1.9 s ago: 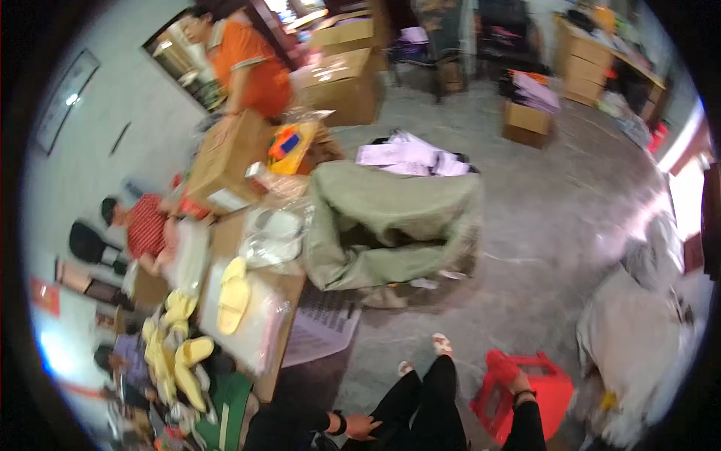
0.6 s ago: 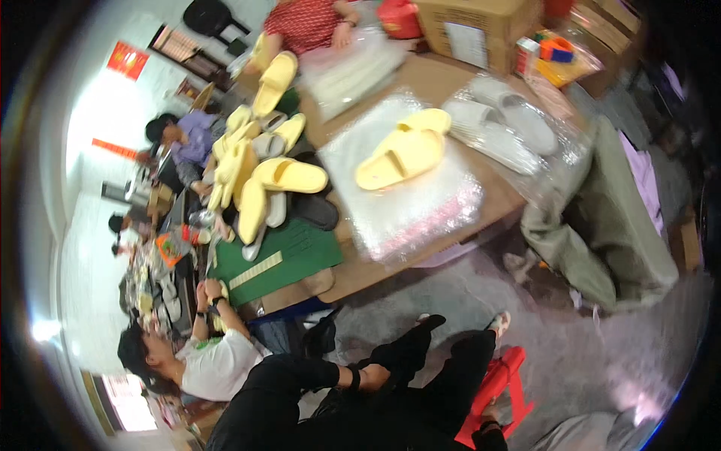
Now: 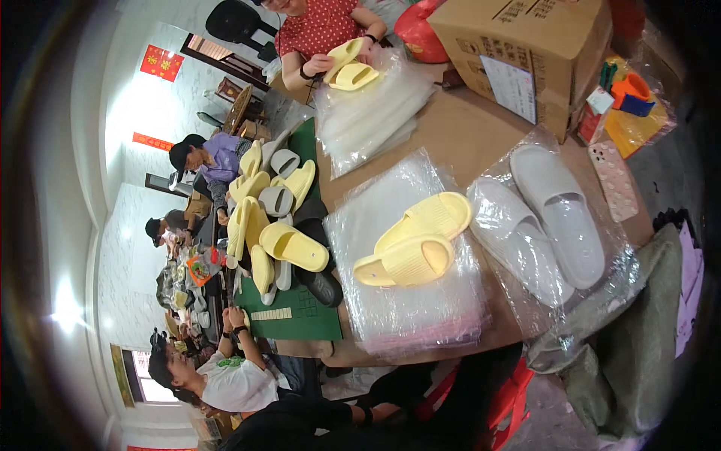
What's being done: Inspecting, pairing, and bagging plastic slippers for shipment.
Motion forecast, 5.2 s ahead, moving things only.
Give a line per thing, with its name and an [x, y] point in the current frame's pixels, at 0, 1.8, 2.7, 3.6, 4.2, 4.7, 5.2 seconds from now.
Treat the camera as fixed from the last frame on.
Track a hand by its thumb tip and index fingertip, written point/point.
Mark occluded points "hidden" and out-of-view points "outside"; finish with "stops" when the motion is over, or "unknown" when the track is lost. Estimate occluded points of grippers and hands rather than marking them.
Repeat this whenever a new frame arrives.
red plastic stool: [509, 406] [455, 360] hidden hidden hidden hidden hidden
pair of yellow slippers: [415, 240] [415, 240] [415, 240] [415, 240] [409, 238] [454, 242] [437, 245]
left hand: [400, 414]/[398, 415] [453, 381]/[457, 371] [323, 357]/[330, 353] [428, 335]/[442, 316] [435, 325]/[424, 304] [431, 320]/[422, 305] [426, 320]/[419, 305]
right hand: [478, 399]/[485, 392] [504, 340]/[508, 329] [354, 411]/[342, 378] [317, 283]/[319, 275] [415, 249]/[411, 228] [450, 238]/[447, 224] [442, 238]/[442, 232]

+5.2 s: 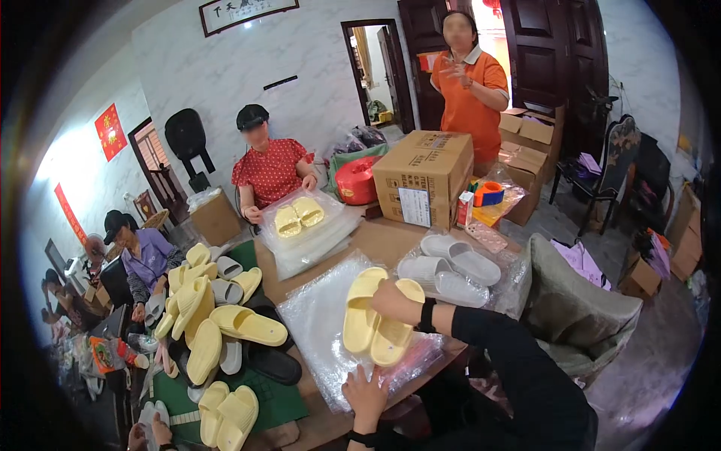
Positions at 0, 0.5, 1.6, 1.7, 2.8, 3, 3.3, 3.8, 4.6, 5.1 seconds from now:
pair of yellow slippers: [381, 316] [382, 343] [418, 378] [420, 379] [364, 322] [363, 327] [376, 323] [375, 298] [406, 242] [406, 242]
pair of yellow slippers: [229, 415] [229, 415] [229, 415] [229, 415] [229, 415] [229, 415] [229, 415] [229, 415] [230, 409] [312, 396]
clear plastic bag: [349, 329] [349, 329] [359, 322] [359, 323] [363, 334] [363, 332] [386, 323] [390, 309] [419, 246] [419, 246]
left hand: [388, 381]/[378, 368] [392, 387]/[383, 380] [368, 380]/[357, 357] [368, 381]/[354, 359] [397, 389]/[365, 364] [388, 383]/[361, 360] [417, 370]/[385, 345] [426, 377]/[415, 351] [233, 395]/[215, 398] [303, 394]/[292, 387]
right hand: [385, 306]/[383, 303] [385, 361]/[384, 350] [425, 385]/[427, 379] [427, 385]/[428, 379] [363, 335]/[363, 326] [393, 373]/[406, 378] [436, 334]/[418, 346] [433, 316]/[421, 304] [402, 378]/[397, 381] [377, 416]/[366, 392]

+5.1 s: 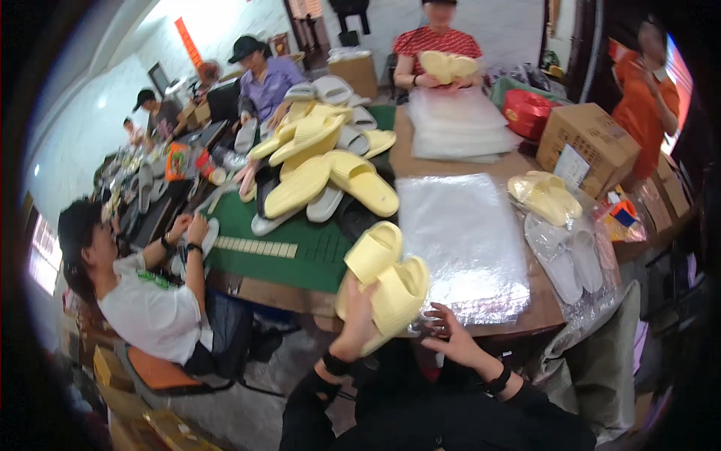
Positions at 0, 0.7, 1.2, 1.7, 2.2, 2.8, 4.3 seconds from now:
pair of yellow slippers: [383, 284] [489, 262] [483, 255] [477, 249] [479, 246] [492, 339] [501, 281]
clear plastic bag: [462, 246] [462, 246] [462, 246] [462, 246] [462, 246] [482, 241] [469, 234]
left hand: [377, 279]/[370, 265] [464, 280]/[465, 266] [430, 311]/[431, 297] [439, 314]/[449, 298] [439, 312]/[448, 295] [457, 297]/[454, 275] [465, 299]/[468, 295]
right hand: [427, 340]/[432, 310] [510, 270]/[523, 251] [495, 256]/[507, 239] [457, 259]/[461, 251] [464, 254]/[470, 242] [507, 352]/[493, 324] [481, 302]/[487, 292]

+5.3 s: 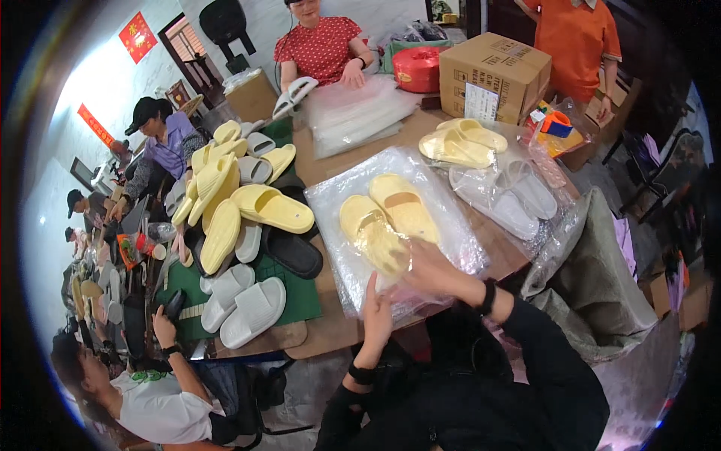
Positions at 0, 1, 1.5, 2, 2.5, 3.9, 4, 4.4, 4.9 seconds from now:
pair of yellow slippers: [389, 222] [438, 110] [436, 126] stops
pair of light gray slippers: [243, 304] [243, 304] [243, 304] [238, 306] [247, 293] [411, 243] [412, 241] [412, 234] [418, 227]
clear plastic bag: [392, 231] [453, 128] [449, 133] stops
left hand: [387, 294]/[376, 271] [429, 299]/[426, 279] [422, 291]/[415, 270] [265, 287]/[220, 287] [256, 285]/[235, 284] [406, 304]/[404, 294] [406, 309]/[405, 295] [407, 305]/[411, 289] [408, 300]/[407, 282]
right hand: [402, 268]/[398, 256] [467, 152]/[468, 144] [495, 161]/[485, 157] [406, 283]/[397, 269] [403, 289]/[399, 276] [446, 270]/[437, 255] [433, 265]/[423, 250] [400, 253]/[401, 236] [437, 241]/[428, 226]

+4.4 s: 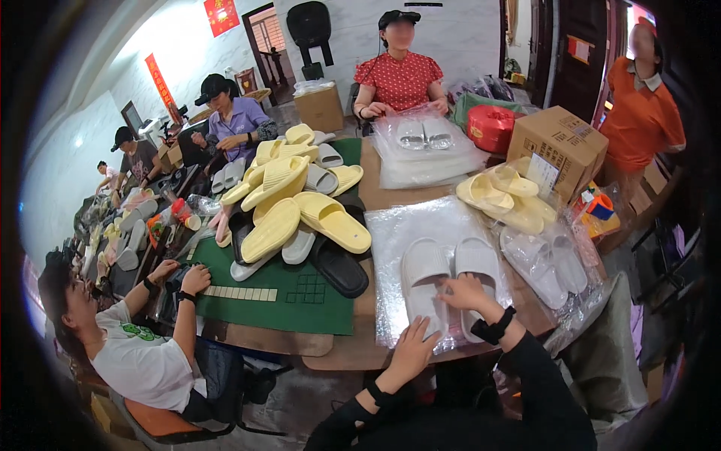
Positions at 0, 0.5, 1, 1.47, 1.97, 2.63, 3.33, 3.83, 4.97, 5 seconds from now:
pair of light gray slippers: [452, 284] [466, 279] [475, 363] [478, 363] [455, 350] [456, 292] [451, 288] stops
clear plastic bag: [434, 268] [434, 268] [435, 269] [439, 267] [436, 274] [448, 285] [458, 300] stops
yellow slipper: [270, 230] [270, 230] [270, 230] [270, 230] [270, 230] [270, 230] [270, 230] [287, 219] [335, 191] [335, 191]
left hand: [430, 347]/[438, 333] [433, 343]/[436, 327] [433, 342]/[433, 315] [416, 316]/[424, 295] [403, 306]/[407, 295] [477, 350]/[487, 338] [290, 245]/[264, 262] [291, 222]/[296, 221] [427, 332]/[421, 313] [428, 337]/[422, 317]
right hand: [437, 298]/[440, 284] [477, 295]/[472, 280] [497, 374]/[477, 365] [495, 373]/[475, 363] [461, 363]/[459, 354] [456, 318]/[463, 307] [513, 343]/[496, 348] [391, 236]/[385, 239] [475, 324]/[474, 313] [475, 329]/[475, 316]

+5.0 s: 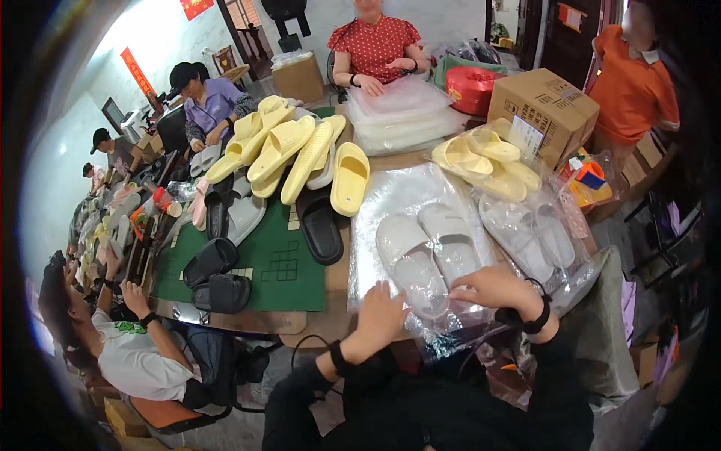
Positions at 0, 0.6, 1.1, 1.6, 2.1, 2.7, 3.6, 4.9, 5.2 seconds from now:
pair of yellow slippers: [507, 179] [507, 179] [507, 179] hidden hidden hidden [530, 225] hidden hidden
pair of yellow slippers: [475, 151] [475, 151] [475, 151] [488, 166] [500, 192] [500, 186] [469, 195] [628, 337] [626, 332]
pair of light gray slippers: [428, 257] [422, 259] [439, 257] [446, 255] [435, 255] [431, 260] [434, 256] [559, 371] [548, 368]
bagged pair of gray slippers: [527, 235] [527, 235] [527, 235] [528, 245] [531, 253] [542, 237] hidden [571, 356] [562, 352]
clear plastic bag: [487, 161] [487, 161] [487, 161] [504, 174] [516, 196] [514, 191] [480, 213] [626, 349] [622, 346]
clear plastic bag: [434, 271] [425, 263] [437, 263] [445, 266] [440, 265] [432, 268] [432, 267] [559, 384] [547, 379]
left hand: [408, 310]/[401, 289] [415, 288]/[411, 287] [425, 293]/[427, 287] [431, 312]/[441, 309] [433, 310]/[439, 307] [438, 306]/[446, 307] [455, 307]/[465, 304] [468, 354]/[471, 346] [469, 358]/[471, 348]
right hand: [455, 304]/[455, 290] [432, 326]/[437, 281] [462, 185]/[472, 138] [514, 190]/[513, 175] [546, 224]/[544, 222] [540, 245]/[534, 234] [488, 286]/[480, 272] [605, 396]/[618, 385] [602, 379]/[613, 362]

